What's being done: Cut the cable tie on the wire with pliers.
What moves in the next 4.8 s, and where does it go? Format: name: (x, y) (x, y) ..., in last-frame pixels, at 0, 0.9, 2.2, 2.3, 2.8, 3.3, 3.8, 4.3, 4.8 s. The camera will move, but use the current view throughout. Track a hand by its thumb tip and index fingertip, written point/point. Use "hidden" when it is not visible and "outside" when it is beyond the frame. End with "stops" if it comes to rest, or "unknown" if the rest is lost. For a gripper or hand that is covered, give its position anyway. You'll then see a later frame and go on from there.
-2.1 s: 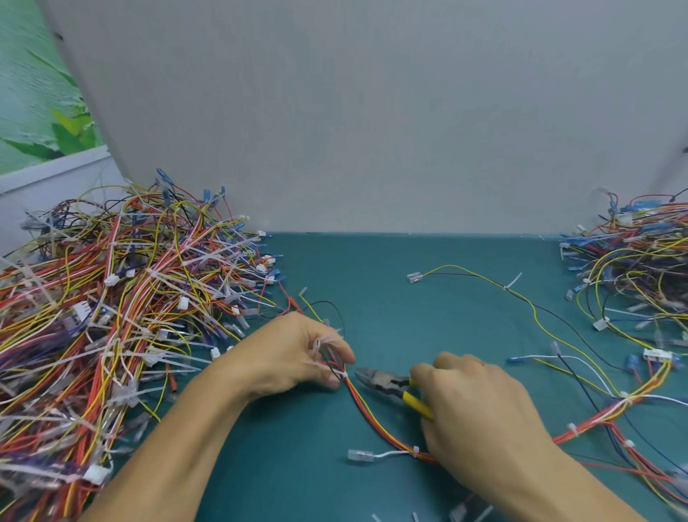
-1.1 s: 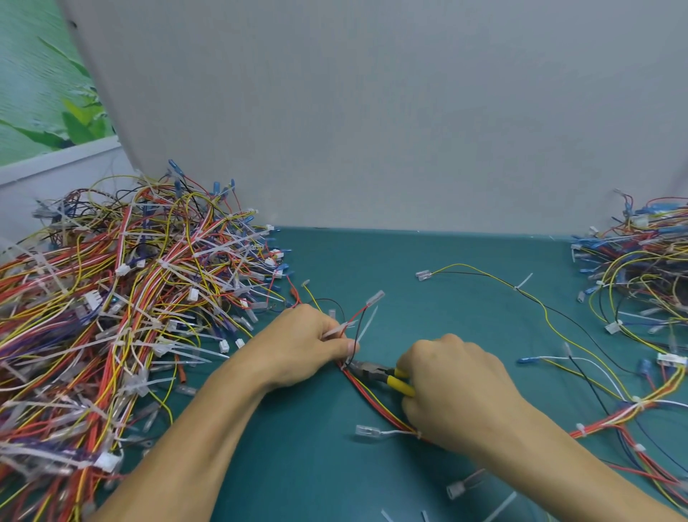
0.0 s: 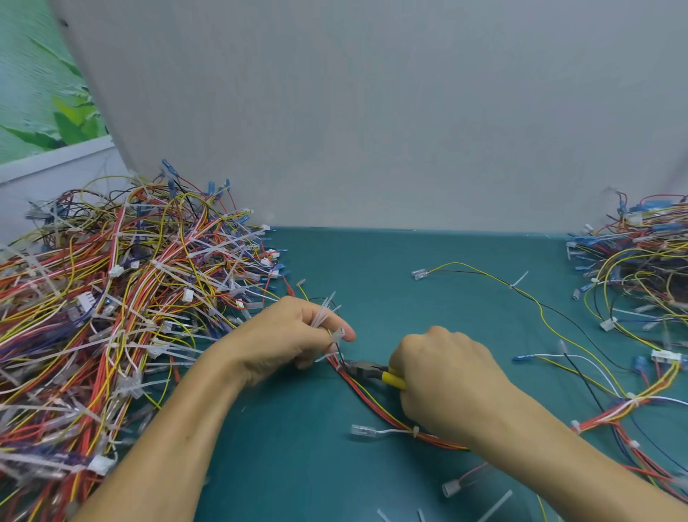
yellow-handled cutting pliers: (383, 375) (381, 377) (484, 389) (485, 388) (485, 385) (476, 380) (469, 382) (466, 384) (518, 340)
red and yellow wire harness: (446, 443) (400, 426) (517, 494) (514, 492) (515, 496) (512, 495) (512, 494) (510, 493) (517, 491)
bunch of white cable tie tails: (321, 314) (320, 301) (371, 285) (376, 295) (398, 344) (400, 344) (403, 346) (402, 347) (469, 503)
left hand: (336, 343)/(350, 343) (342, 314)/(336, 327) (382, 321)/(396, 313) (391, 341)/(407, 321) (427, 351)/(423, 363) (424, 348)/(395, 362) (424, 350)/(402, 364) (422, 349)/(403, 363) (469, 481)/(434, 482)
right hand: (411, 373)/(411, 371) (409, 376)/(415, 378) (499, 401)/(488, 389) (498, 403)/(490, 392) (497, 405)/(504, 395) (496, 381)/(502, 382) (493, 377)/(488, 375) (503, 380)/(499, 382) (514, 367)/(528, 345)

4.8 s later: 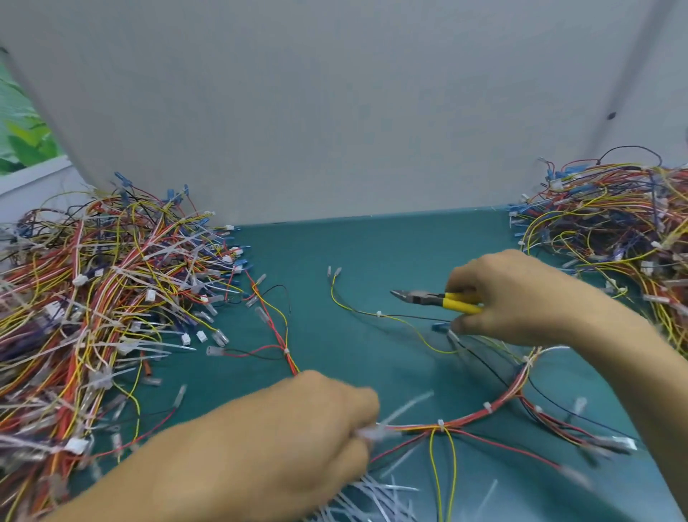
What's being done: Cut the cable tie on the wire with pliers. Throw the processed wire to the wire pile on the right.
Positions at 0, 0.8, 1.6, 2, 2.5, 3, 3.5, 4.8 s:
yellow-handled cutting pliers: (441, 300) (418, 328) (500, 303) (499, 243) (472, 190) (486, 183) (519, 193) (507, 180)
red and yellow wire harness: (442, 426) (422, 352) (427, 354) (420, 331) (405, 305) (413, 290) (416, 260) (417, 272)
bunch of white cable tie tails: (378, 430) (365, 495) hidden hidden hidden hidden hidden hidden
left hand: (381, 414)/(352, 419) outside (310, 312)/(288, 320) (308, 263)/(311, 271) (305, 220)/(305, 204) (316, 217)/(320, 193) (296, 212)/(295, 195) (309, 222)/(305, 201)
right hand: (438, 324)/(449, 304) (434, 340)/(434, 331) (509, 317)/(523, 318) (466, 266)/(484, 262) (431, 228)/(431, 204) (440, 219)/(443, 191) (467, 202)/(477, 183) (457, 203)/(468, 184)

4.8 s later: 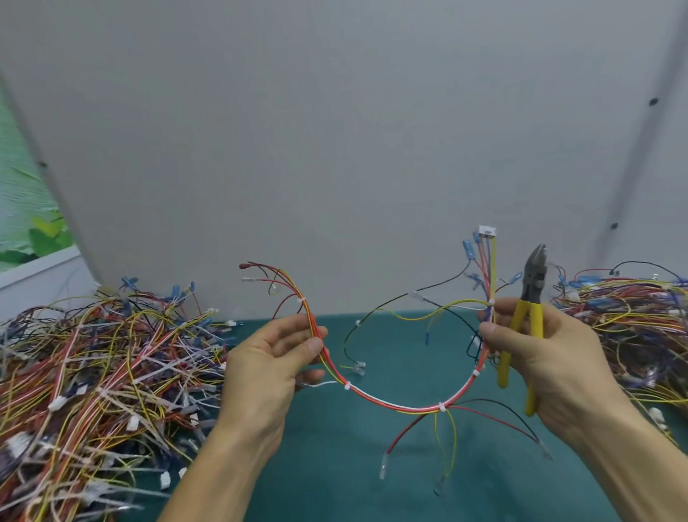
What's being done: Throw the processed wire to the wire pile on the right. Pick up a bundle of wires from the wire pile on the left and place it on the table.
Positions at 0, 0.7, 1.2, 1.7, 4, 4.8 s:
yellow-handled cutting pliers: (529, 307) (550, 296) (604, 241) (649, 196) hidden (440, 472)
red and yellow wire harness: (439, 408) (476, 413) outside outside hidden hidden
left hand: (319, 342)/(315, 319) (339, 365)/(341, 373) (354, 413)/(343, 415) (356, 426)/(344, 425) unknown
right hand: (477, 326)/(487, 306) (505, 310)/(505, 295) outside outside/(682, 188) unknown

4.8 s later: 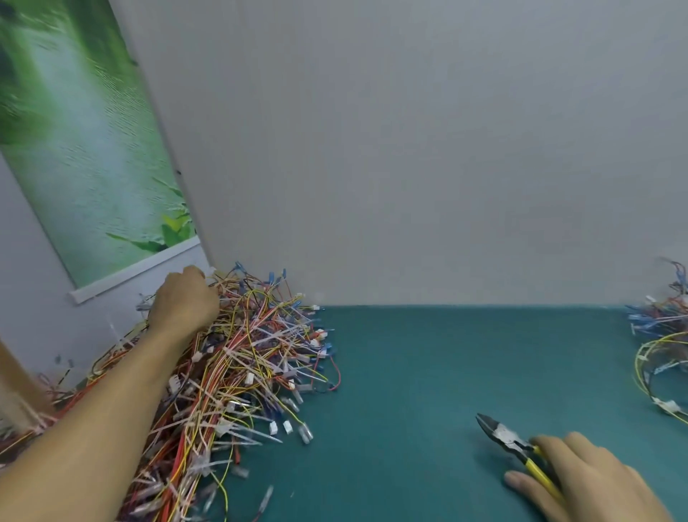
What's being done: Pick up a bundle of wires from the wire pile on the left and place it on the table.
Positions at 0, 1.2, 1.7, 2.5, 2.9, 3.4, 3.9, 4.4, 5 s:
yellow-handled cutting pliers: (527, 456) (527, 459) (527, 458) (661, 373) (639, 386) outside outside outside outside
red and yellow wire harness: hidden hidden hidden (463, 293) (492, 373) (484, 437) (503, 426) (533, 369) (543, 493)
right hand: (488, 452)/(503, 417) (491, 452)/(504, 417) (490, 449)/(505, 420) (607, 348)/(601, 364) (583, 362)/(585, 362) (620, 379)/(682, 377) (651, 360)/outside outside (665, 380)/outside

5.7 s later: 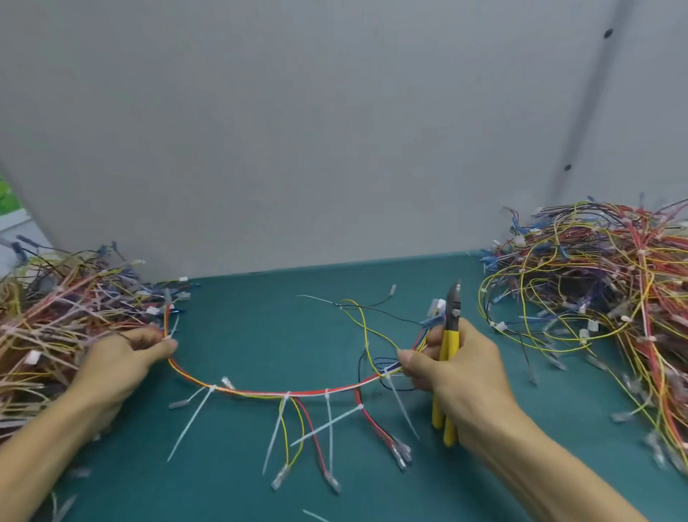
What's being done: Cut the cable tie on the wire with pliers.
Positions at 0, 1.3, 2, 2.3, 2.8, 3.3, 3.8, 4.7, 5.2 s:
yellow-handled cutting pliers: (449, 339) (498, 350) (378, 286) (394, 272) (455, 283) (479, 362) (457, 387) (565, 325) (499, 333)
red and yellow wire harness: (288, 395) (373, 442) (379, 443) (379, 433) (367, 433) (373, 436) (344, 435) (357, 431) (350, 429)
left hand: (177, 346)/(174, 348) (266, 353)/(239, 368) (252, 361)/(246, 367) (250, 360)/(240, 370) (240, 349)/(205, 343) (374, 445)/(392, 424) (326, 430)/(356, 425) (346, 424)/(372, 421) (340, 424)/(368, 419)
right hand: (399, 354)/(425, 343) (461, 373)/(506, 370) (377, 295)/(378, 283) (390, 282)/(396, 280) (434, 301)/(438, 294) (470, 384)/(469, 374) (448, 393)/(451, 391) (547, 339)/(543, 339) (498, 339)/(499, 342)

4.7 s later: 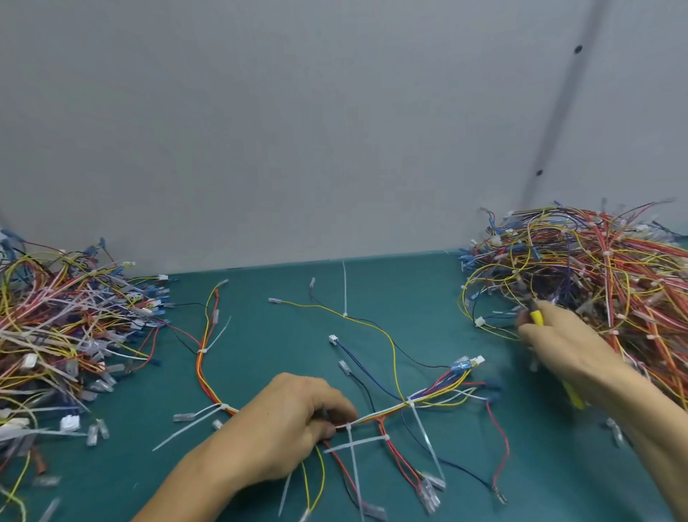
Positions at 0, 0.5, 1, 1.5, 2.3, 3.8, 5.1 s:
yellow-handled cutting pliers: (539, 320) (480, 328) (464, 280) (473, 342) (462, 378) (449, 410) (442, 450)
red and yellow wire harness: (344, 425) (337, 424) (337, 424) (369, 412) (378, 419) (370, 425) (353, 427)
left hand: (335, 419)/(360, 415) (328, 419)/(357, 413) (329, 418)/(357, 412) (391, 380)/(399, 381) (398, 383)/(401, 382) (398, 388)/(395, 378) (385, 422)/(388, 423)
right hand: (522, 333)/(519, 333) (479, 334)/(479, 336) (461, 286)/(457, 281) (441, 365)/(471, 349) (470, 381)/(442, 338) (472, 409)/(468, 401) (477, 481)/(471, 454)

